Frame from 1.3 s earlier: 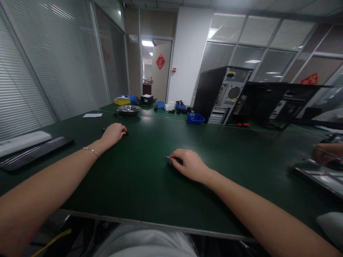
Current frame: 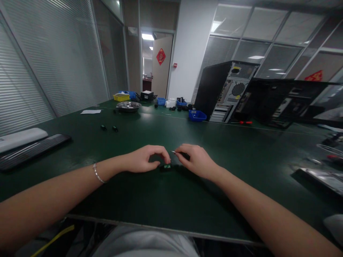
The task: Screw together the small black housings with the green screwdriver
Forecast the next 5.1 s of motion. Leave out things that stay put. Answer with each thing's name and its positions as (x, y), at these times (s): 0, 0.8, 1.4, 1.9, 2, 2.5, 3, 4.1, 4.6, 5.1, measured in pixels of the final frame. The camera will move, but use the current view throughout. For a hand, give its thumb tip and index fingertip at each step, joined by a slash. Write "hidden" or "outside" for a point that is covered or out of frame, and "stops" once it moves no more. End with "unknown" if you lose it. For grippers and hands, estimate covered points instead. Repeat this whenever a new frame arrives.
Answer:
green-handled screwdriver: (184, 156) (182, 163) (181, 163) (180, 161) (180, 162) (184, 157) (185, 155) (182, 162) (183, 157) (183, 157)
small black housing: (166, 168) (164, 162) (166, 161) (166, 157) (166, 158) (162, 157) (163, 160) (167, 160) (162, 155) (162, 155)
tiny green circuit board: (167, 166) (165, 161) (166, 159) hidden hidden hidden hidden (164, 158) (155, 155) (146, 152)
left hand: (162, 164)/(169, 164) (167, 166)/(164, 162) (170, 165)/(166, 161) (169, 161)/(166, 159) (169, 161)/(167, 159) (168, 164)/(163, 160) (159, 161)/(171, 163) (166, 163)/(168, 158) (149, 147)/(165, 137) (148, 148)/(153, 148)
right hand: (178, 155)/(174, 156) (177, 163)/(173, 164) (176, 162)/(171, 162) (174, 159)/(168, 158) (174, 159)/(168, 158) (178, 156)/(172, 155) (179, 154)/(174, 153) (175, 161)/(169, 161) (177, 156)/(171, 154) (177, 157)/(174, 153)

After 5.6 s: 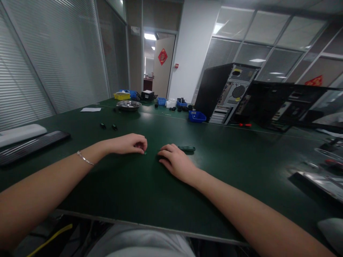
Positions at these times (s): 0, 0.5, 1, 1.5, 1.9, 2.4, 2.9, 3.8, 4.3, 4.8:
small black housing: (160, 156) (160, 156) (160, 156) (160, 156) (165, 159) (164, 161) (163, 161) (163, 162) stops
tiny green circuit board: (145, 153) (158, 151) (163, 151) (175, 152) (171, 158) (176, 162) (168, 160) hidden hidden hidden
left hand: (146, 153)/(145, 153) (157, 152)/(158, 151) (165, 151)/(164, 150) (163, 154)/(166, 149) (166, 166)/(171, 157) (158, 166)/(174, 155) (169, 172)/(172, 155) stops
right hand: (160, 161)/(157, 156) (164, 158)/(161, 154) (164, 154)/(164, 151) (174, 151)/(174, 151) (173, 161)/(173, 159) (177, 165)/(175, 161) (169, 165)/(167, 158) (170, 165)/(166, 163) (170, 164)/(166, 166) (179, 161)/(169, 167)

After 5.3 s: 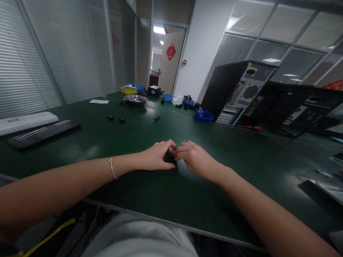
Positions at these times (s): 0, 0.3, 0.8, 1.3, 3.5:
green-handled screwdriver: (156, 118) (156, 118) (156, 118) (156, 117) (201, 175)
small black housing: (170, 159) (170, 159) (169, 156) (113, 106) (143, 122)
tiny green circuit board: hidden hidden (170, 156) hidden (136, 120)
left hand: (175, 168)/(177, 153) (175, 168)/(178, 152) (170, 161)/(172, 150) (117, 108)/(113, 106) unknown
right hand: (184, 158)/(176, 165) (179, 160)/(178, 168) (190, 149)/(181, 154) (156, 122)/(155, 117) unknown

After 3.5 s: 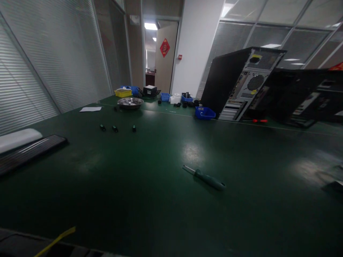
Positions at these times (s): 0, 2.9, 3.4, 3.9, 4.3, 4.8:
green-handled screwdriver: (206, 178) hidden hidden (204, 178) (196, 180) (203, 186)
small black housing: (115, 128) (115, 128) (129, 135) (146, 142) (164, 150) (166, 156)
tiny green circuit board: (114, 127) (114, 127) hidden hidden hidden (170, 156)

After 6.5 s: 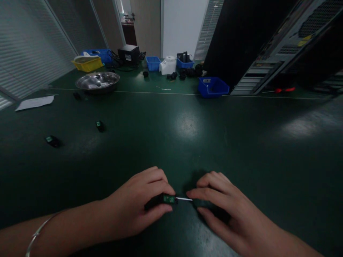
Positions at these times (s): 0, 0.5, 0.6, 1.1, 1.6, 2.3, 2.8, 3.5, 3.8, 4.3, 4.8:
green-handled screwdriver: (205, 204) (206, 204) (206, 204) (207, 204) (206, 205) (206, 207) (206, 208) (209, 202) (209, 201) (210, 198) (208, 205)
small black housing: (163, 200) (163, 200) (163, 199) (162, 199) (163, 198) (163, 199) (162, 198) (169, 196) (168, 195) (168, 192) (169, 192)
tiny green circuit board: (169, 199) (168, 198) (169, 198) (168, 197) (169, 198) (168, 197) (168, 197) (167, 193) (167, 194) (171, 191) (172, 191)
left hand: (167, 206)/(176, 201) (167, 204)/(176, 201) (167, 203)/(177, 200) (167, 203)/(179, 200) (167, 203)/(179, 199) (167, 202)/(179, 197) (166, 204)/(179, 199) (157, 195)/(183, 185) (176, 212)/(176, 177) (160, 196)/(177, 178) (161, 197)/(176, 177)
right hand: (202, 209)/(184, 196) (204, 209)/(186, 194) (203, 209)/(186, 193) (201, 207)/(185, 195) (202, 208)/(184, 197) (204, 210)/(186, 199) (202, 212)/(185, 200) (205, 207)/(189, 196) (204, 205)/(189, 194) (207, 203)/(189, 192) (204, 209)/(187, 199)

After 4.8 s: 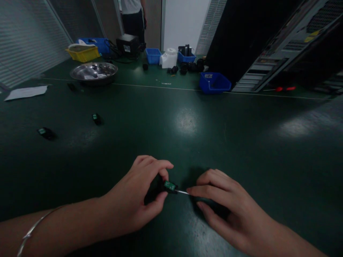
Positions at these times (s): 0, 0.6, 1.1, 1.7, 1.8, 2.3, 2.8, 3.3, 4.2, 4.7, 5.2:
green-handled screwdriver: (206, 201) (208, 195) (208, 182) (176, 166) (179, 170) (179, 170) (179, 170) (179, 170) (179, 170) (205, 180) (204, 184)
small black housing: (167, 187) (168, 187) (171, 208) (167, 203) (167, 203) (170, 199) (167, 201) (168, 200) (165, 197) (105, 134) (79, 127)
tiny green circuit board: (170, 186) (172, 167) (172, 167) (170, 167) (169, 167) (171, 191) (170, 201) (172, 206) (123, 154) (104, 134) (77, 126)
left hand: (159, 191)/(175, 172) (164, 192)/(170, 153) (170, 216)/(179, 208) (168, 210)/(173, 204) (168, 210)/(173, 203) (167, 206)/(168, 189) (167, 205)/(169, 190) (167, 204)/(169, 189) (170, 207)/(169, 198) (103, 141)/(100, 134) (65, 127)/(45, 120)
right hand: (202, 204)/(185, 194) (201, 197)/(186, 186) (207, 183)/(195, 173) (175, 169)/(168, 163) (174, 168)/(168, 163) (179, 199)/(167, 192) (178, 203)/(168, 204) (175, 207)/(165, 203) (182, 205)/(170, 210) (213, 191)/(200, 174) (213, 197)/(198, 179)

